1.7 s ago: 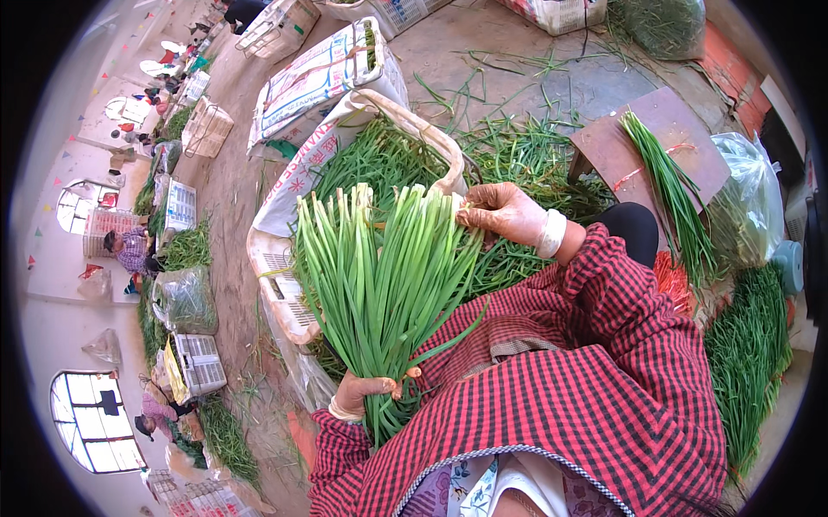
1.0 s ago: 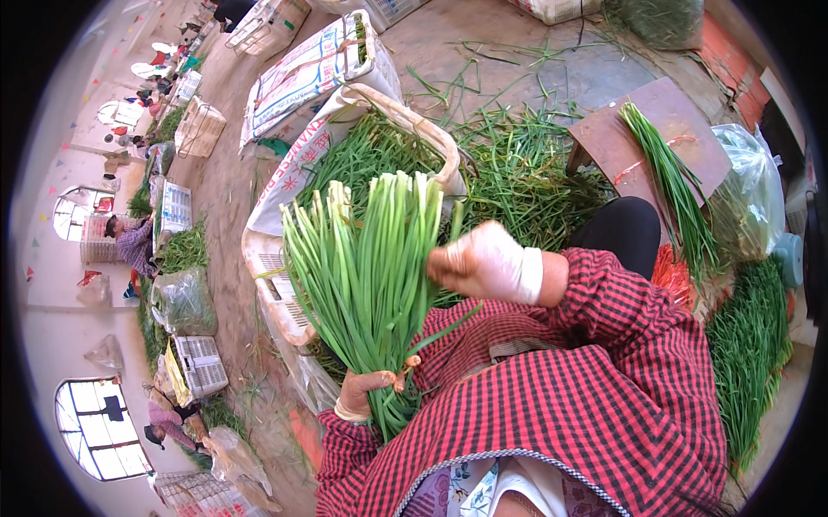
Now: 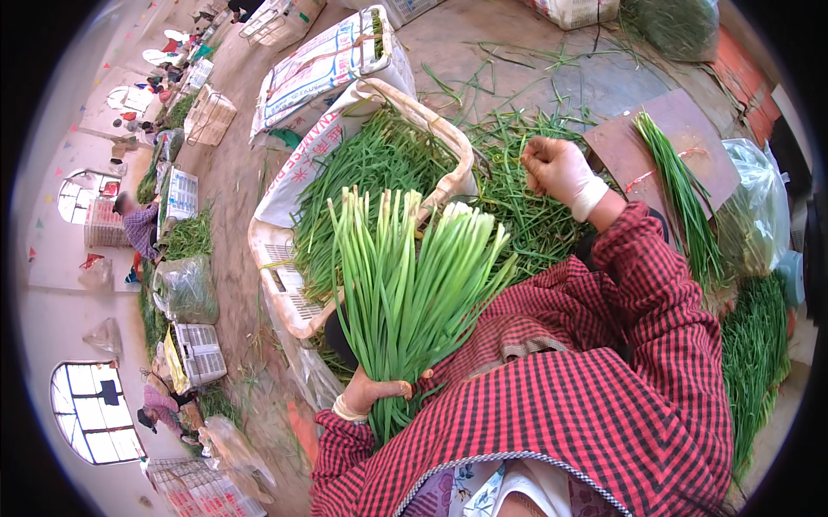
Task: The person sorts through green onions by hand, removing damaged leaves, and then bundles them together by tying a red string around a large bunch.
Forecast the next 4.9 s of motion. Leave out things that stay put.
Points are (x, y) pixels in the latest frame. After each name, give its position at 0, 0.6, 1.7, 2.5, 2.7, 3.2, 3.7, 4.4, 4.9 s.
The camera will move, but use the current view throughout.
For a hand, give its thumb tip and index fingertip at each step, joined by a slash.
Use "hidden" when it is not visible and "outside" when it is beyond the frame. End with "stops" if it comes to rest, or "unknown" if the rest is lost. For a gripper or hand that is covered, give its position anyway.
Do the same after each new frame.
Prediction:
large bunch of green onions: (402, 304) (414, 301) (422, 318) (417, 325) (416, 324) (413, 322) (410, 322) (398, 327) (392, 329)
thin yellow-brown leaf: hidden hidden hidden hidden hidden hidden (413, 302) (400, 320) (414, 319)
left hand: (405, 388)/(415, 356) (413, 380)/(410, 357) (400, 404)/(403, 361) (394, 403)/(391, 362) (394, 402)/(391, 364) (398, 401)/(399, 368) (369, 375)/(377, 326) (346, 364)/(360, 320) (343, 364)/(355, 321)
right hand: (516, 163)/(513, 161) (514, 153)/(500, 151) (482, 273)/(465, 254) (517, 225)/(516, 220) (520, 250)/(516, 241) (496, 293)/(497, 281) (526, 215)/(525, 201) (559, 223)/(555, 205) (473, 307)/(481, 307)

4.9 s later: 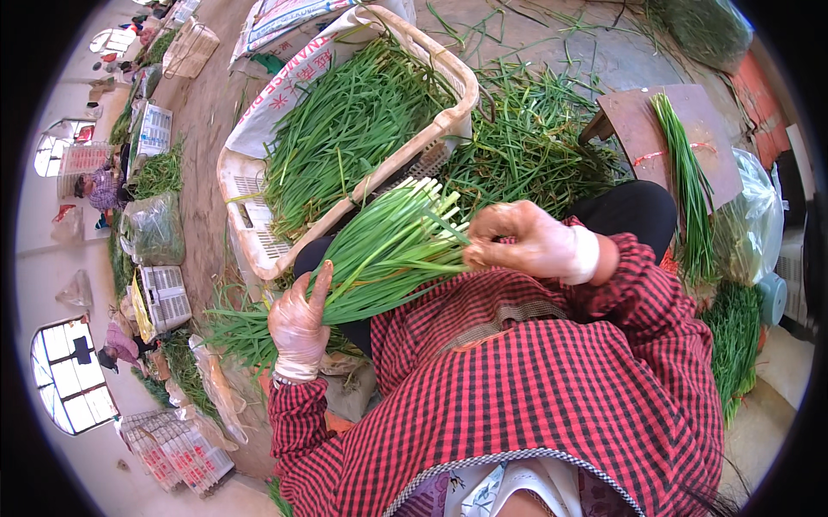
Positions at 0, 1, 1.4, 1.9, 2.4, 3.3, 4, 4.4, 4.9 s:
large bunch of green onions: (369, 274) (377, 282) (376, 282) (374, 279) (367, 272) (391, 284) (398, 285) (402, 286) (405, 285)
thin yellow-brown leaf: (395, 265) (396, 288) (404, 292) (394, 273) (388, 286) hidden hidden hidden hidden
left hand: (312, 312)/(328, 263) (323, 310)/(343, 269) (321, 308)/(344, 268) (323, 314)/(335, 267) (310, 311)/(323, 262) (317, 309)/(337, 278) (319, 311)/(334, 280) (323, 312)/(345, 278) (350, 314)/(345, 272)
right hand: (471, 258)/(478, 258) (545, 254)/(542, 247) (439, 260)/(443, 250) (565, 197)/(567, 187) (448, 285)/(446, 278) (460, 221)/(466, 209) (501, 234)/(490, 223) (509, 225)/(498, 203) (503, 212)/(498, 221)

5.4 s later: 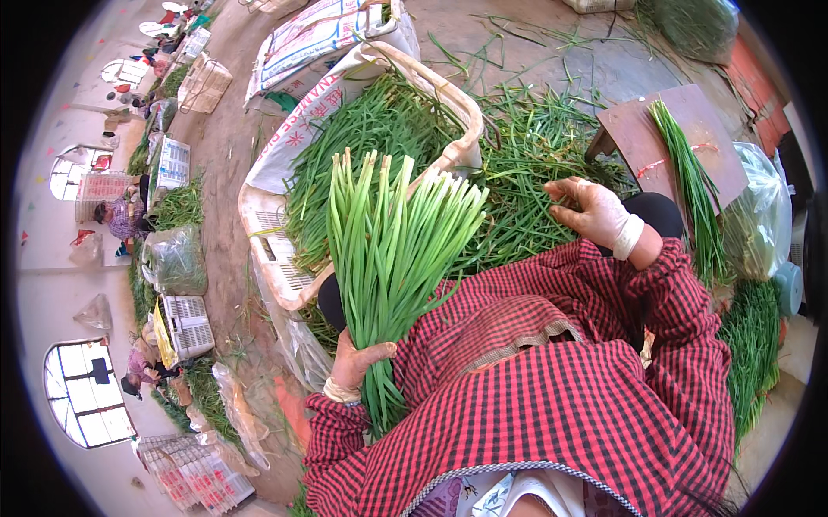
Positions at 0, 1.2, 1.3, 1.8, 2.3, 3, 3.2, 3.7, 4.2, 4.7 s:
large bunch of green onions: (386, 265) (447, 289) (447, 287) (440, 279) (430, 258) (516, 142) (566, 140) (503, 196) (478, 235) (470, 236)
left hand: (390, 347)/(384, 321) (420, 366)/(422, 332) (420, 366)/(421, 333) (434, 356)/(427, 315) (429, 339)/(415, 301) (523, 250)/(481, 175) (548, 262)/(545, 211) (433, 200)/(442, 138) (389, 201)/(422, 138) (393, 229)/(434, 171)
right hand: (556, 214)/(550, 189) (554, 175)/(558, 168) (581, 145)/(584, 137) (447, 230)/(454, 220) (470, 366)/(472, 366) (499, 179)/(481, 164) (570, 163)/(535, 152) (530, 248)/(531, 160) (500, 287)/(500, 183) (483, 267)/(476, 184)

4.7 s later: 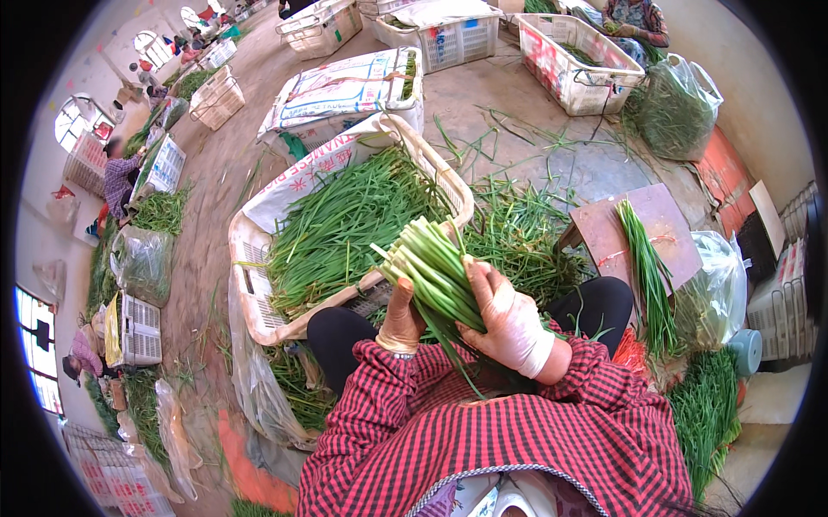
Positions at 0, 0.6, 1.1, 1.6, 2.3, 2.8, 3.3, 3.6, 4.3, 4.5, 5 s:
large bunch of green onions: (459, 297) (452, 302) (481, 330) (478, 321) (458, 310) (353, 278) (367, 276) (373, 270) (448, 327) stops
thin yellow-brown leaf: hidden hidden hidden hidden hidden hidden hidden (438, 271) (473, 302) (482, 311) (501, 312)
left hand: (402, 280)/(434, 241) (425, 257)/(425, 218) (416, 264)/(431, 229) (430, 263)/(432, 228) (383, 241)/(380, 220) (213, 264)/(198, 238) (232, 259)/(215, 228) (236, 231)/(227, 195) (380, 240)/(399, 215) (386, 240)/(400, 213) (391, 228)/(401, 212)
right hand: (464, 326)/(471, 256) (455, 339)/(450, 282) (412, 314)/(406, 252) (466, 258)/(451, 247) (452, 280)/(452, 253) (499, 256)/(493, 239) (456, 281)/(454, 274) (487, 271)/(483, 266) (499, 285)/(496, 292) (513, 273)/(507, 279) (529, 297)/(527, 301)

